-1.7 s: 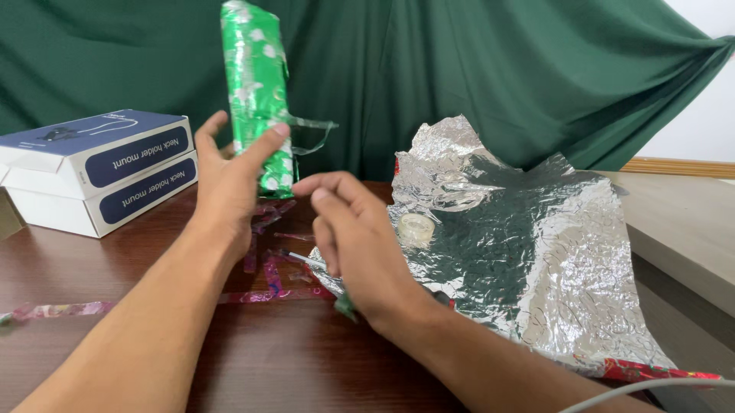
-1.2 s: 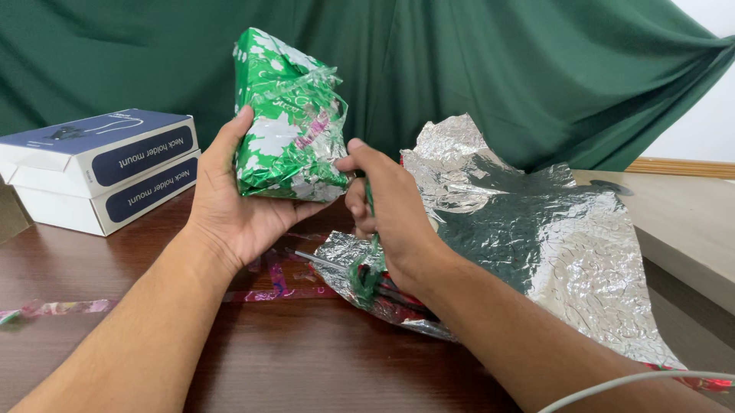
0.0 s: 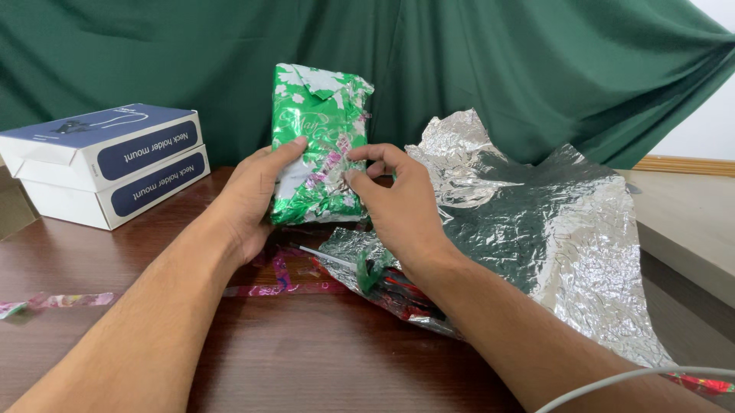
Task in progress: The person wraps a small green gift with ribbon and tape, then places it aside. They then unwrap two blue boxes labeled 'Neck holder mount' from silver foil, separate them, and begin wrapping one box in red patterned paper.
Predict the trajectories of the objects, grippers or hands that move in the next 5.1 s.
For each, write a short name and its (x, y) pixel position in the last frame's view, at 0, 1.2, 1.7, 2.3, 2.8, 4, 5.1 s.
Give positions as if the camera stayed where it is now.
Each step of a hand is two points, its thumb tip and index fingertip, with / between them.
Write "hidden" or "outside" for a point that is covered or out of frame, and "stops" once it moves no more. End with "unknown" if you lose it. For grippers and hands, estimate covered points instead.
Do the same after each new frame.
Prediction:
green floral wrapped gift: (319, 143) (322, 143) (343, 137) (279, 164) (290, 164) (326, 206) (326, 206)
crumpled green tape strip: (369, 272) (369, 275) (364, 285) (360, 218) (362, 222) (392, 186) (381, 184)
left hand: (302, 134)/(321, 146) (328, 159)/(287, 141) (339, 141)/(309, 145) (265, 127)/(227, 150) (299, 154)/(240, 148) (358, 188)/(355, 160) (362, 191)/(361, 194)
right hand: (345, 176)/(346, 161) (336, 176)/(334, 165) (338, 188)/(345, 142) (402, 176)/(390, 143) (405, 198)/(395, 158) (405, 170)/(402, 132) (403, 167)/(402, 124)

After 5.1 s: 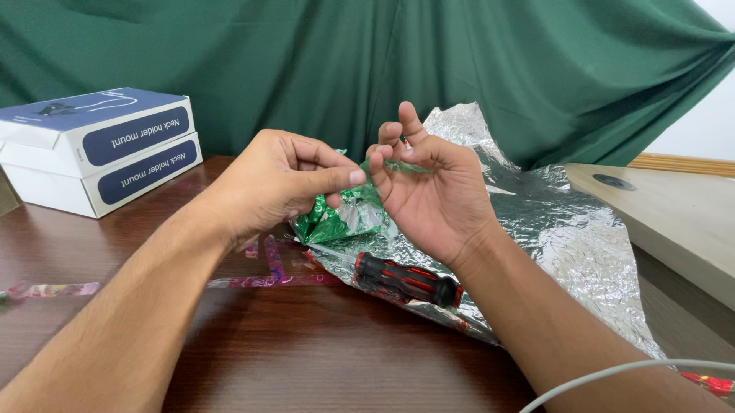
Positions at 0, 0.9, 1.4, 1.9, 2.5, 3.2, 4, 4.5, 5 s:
green floral wrapped gift: (339, 209) (339, 209) (339, 209) (339, 209) (339, 209) (339, 209) (327, 196) (337, 191) (326, 193)
crumpled green tape strip: (381, 168) (206, 176) (189, 206) (197, 192) stops
red and black screwdriver: (394, 276) (394, 276) (394, 276) (394, 276) (397, 277) (408, 215) (409, 238) (415, 245) hidden
left hand: (360, 177)/(358, 182) (174, 155)/(175, 168) (173, 201)/(158, 198) (175, 169)/(168, 164) (253, 220)/(248, 215) (264, 224)/(260, 205) (292, 233)/(267, 153) (314, 239)/(287, 160) (285, 236)/(281, 162)
right hand: (402, 154)/(402, 109) (407, 136)/(393, 133) (399, 142)/(394, 145) (372, 166)/(376, 166) (359, 287)/(364, 264) (394, 210)/(381, 195) (385, 220)/(386, 197) (386, 169)/(378, 155) (337, 216)/(344, 189)

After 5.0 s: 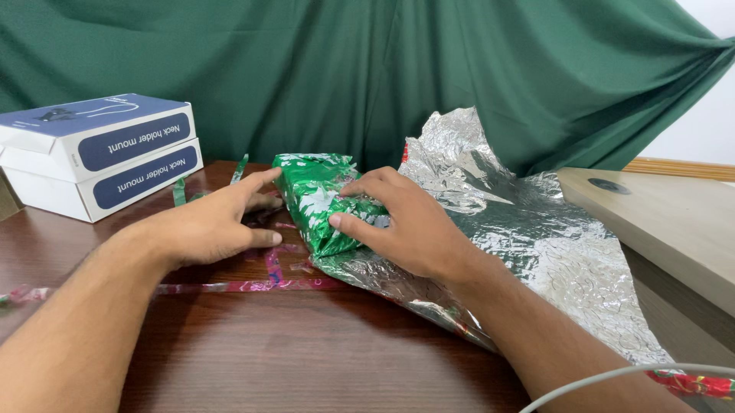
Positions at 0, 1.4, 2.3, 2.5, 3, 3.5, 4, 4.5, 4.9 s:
short pink tape piece: (251, 245) (251, 245) (251, 245) (251, 245) (251, 245) (251, 246) (253, 247) (253, 237) (249, 157)
left hand: (286, 242)/(282, 169) (286, 212)/(285, 212) (205, 167)/(212, 165) (246, 225)/(242, 226) (247, 229)/(247, 230) (255, 234)/(244, 227) (254, 227)/(247, 228) (265, 208)/(259, 229) (243, 135)/(251, 154)
right hand: (337, 223)/(344, 196) (338, 222)/(347, 197) (336, 221)/(350, 197) (336, 220)/(348, 197) (338, 220)/(350, 198) (338, 221)/(350, 198) (338, 221)/(352, 198) (338, 221)/(350, 198) (337, 207)/(354, 177)

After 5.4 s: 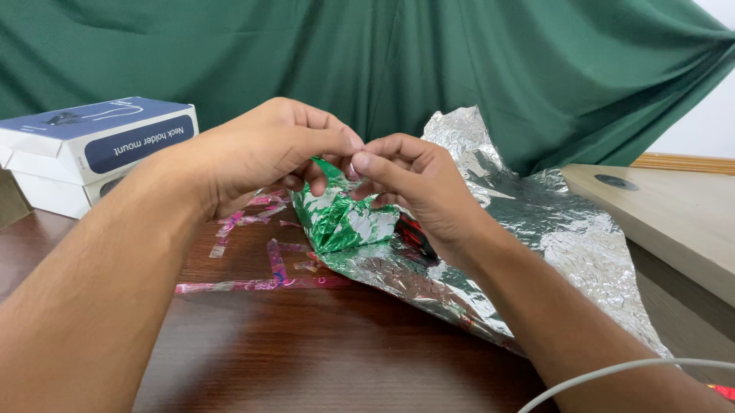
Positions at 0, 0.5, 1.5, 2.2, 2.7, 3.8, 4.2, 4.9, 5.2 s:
green floral wrapped gift: (341, 210) (341, 210) (341, 210) (333, 195) (313, 190) (291, 145) (320, 192) (343, 176) (343, 182)
short pink tape piece: (354, 163) (358, 157) (398, 147) (401, 173) (389, 184) (383, 190) hidden hidden hidden
left hand: (355, 146)/(360, 164) (355, 132)/(354, 155) (338, 134)/(336, 150) (337, 218)/(327, 190) (338, 220)/(280, 169) (266, 164)/(256, 106) (286, 221)/(319, 163) (382, 219)/(330, 126) (378, 213)/(344, 158)
right hand: (361, 163)/(356, 161) (361, 170)/(358, 170) (405, 149)/(404, 127) (401, 179)/(398, 172) (396, 183)/(392, 178) (391, 192)/(384, 189) (396, 188)/(392, 190) stops

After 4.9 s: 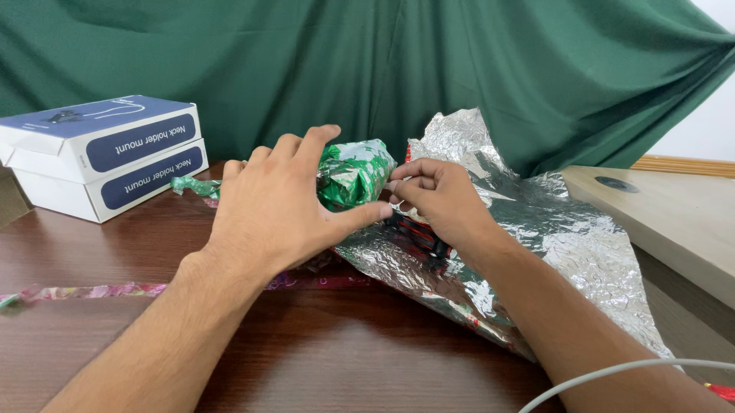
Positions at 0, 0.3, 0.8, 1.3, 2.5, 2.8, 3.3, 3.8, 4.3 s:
green floral wrapped gift: (342, 176) (342, 181) (339, 201) (324, 201) (318, 182) (309, 176) (307, 176) (287, 176) (282, 186)
short pink tape piece: hidden hidden hidden hidden hidden hidden hidden (406, 160) (372, 175)
left hand: (381, 218)/(329, 126) (377, 212)/(343, 158) (373, 199)/(326, 125) (364, 229)/(313, 172) (281, 163)/(245, 143) (280, 141)/(226, 129) (267, 120)/(218, 114) (222, 120)/(206, 135) (219, 159)/(183, 162)
right hand: (395, 186)/(389, 183) (395, 187)/(388, 185) (396, 188)/(388, 187) (396, 189)/(389, 186) (403, 171)/(399, 164) (411, 156)/(409, 150) (412, 157)/(410, 149) (429, 145)/(426, 141) (401, 155)/(390, 141)

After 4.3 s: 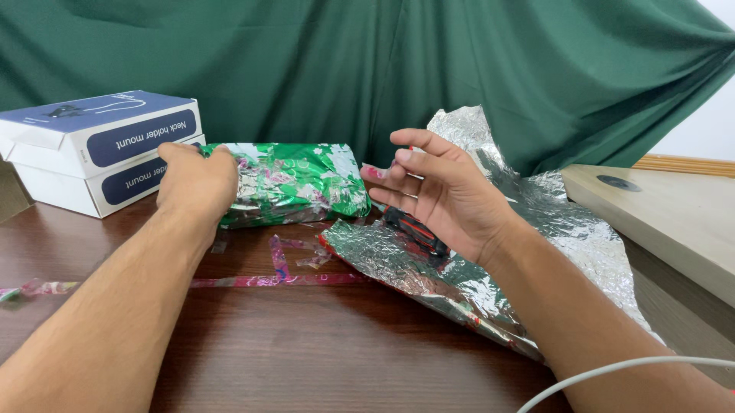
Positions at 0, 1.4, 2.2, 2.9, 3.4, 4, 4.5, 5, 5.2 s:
green floral wrapped gift: (285, 184) (262, 175) stops
short pink tape piece: (376, 173) (348, 220) (316, 215) (232, 194) (233, 202) (227, 203) (218, 238) stops
left hand: (223, 156)/(187, 158) (342, 210)/(329, 227) (307, 212)/(305, 220) (223, 189)/(213, 215) (223, 205)/(218, 226) (221, 192)/(220, 204) (211, 238)/(205, 247) (206, 243)/(207, 241) (200, 242)/(198, 247)
right hand: (405, 153)/(394, 139) (368, 197)/(366, 186) (329, 201)/(327, 194) (239, 190)/(238, 184) (238, 196)/(238, 191) (239, 202)/(233, 201) (227, 240)/(223, 232) (227, 242)/(229, 240) (222, 242)/(220, 238)

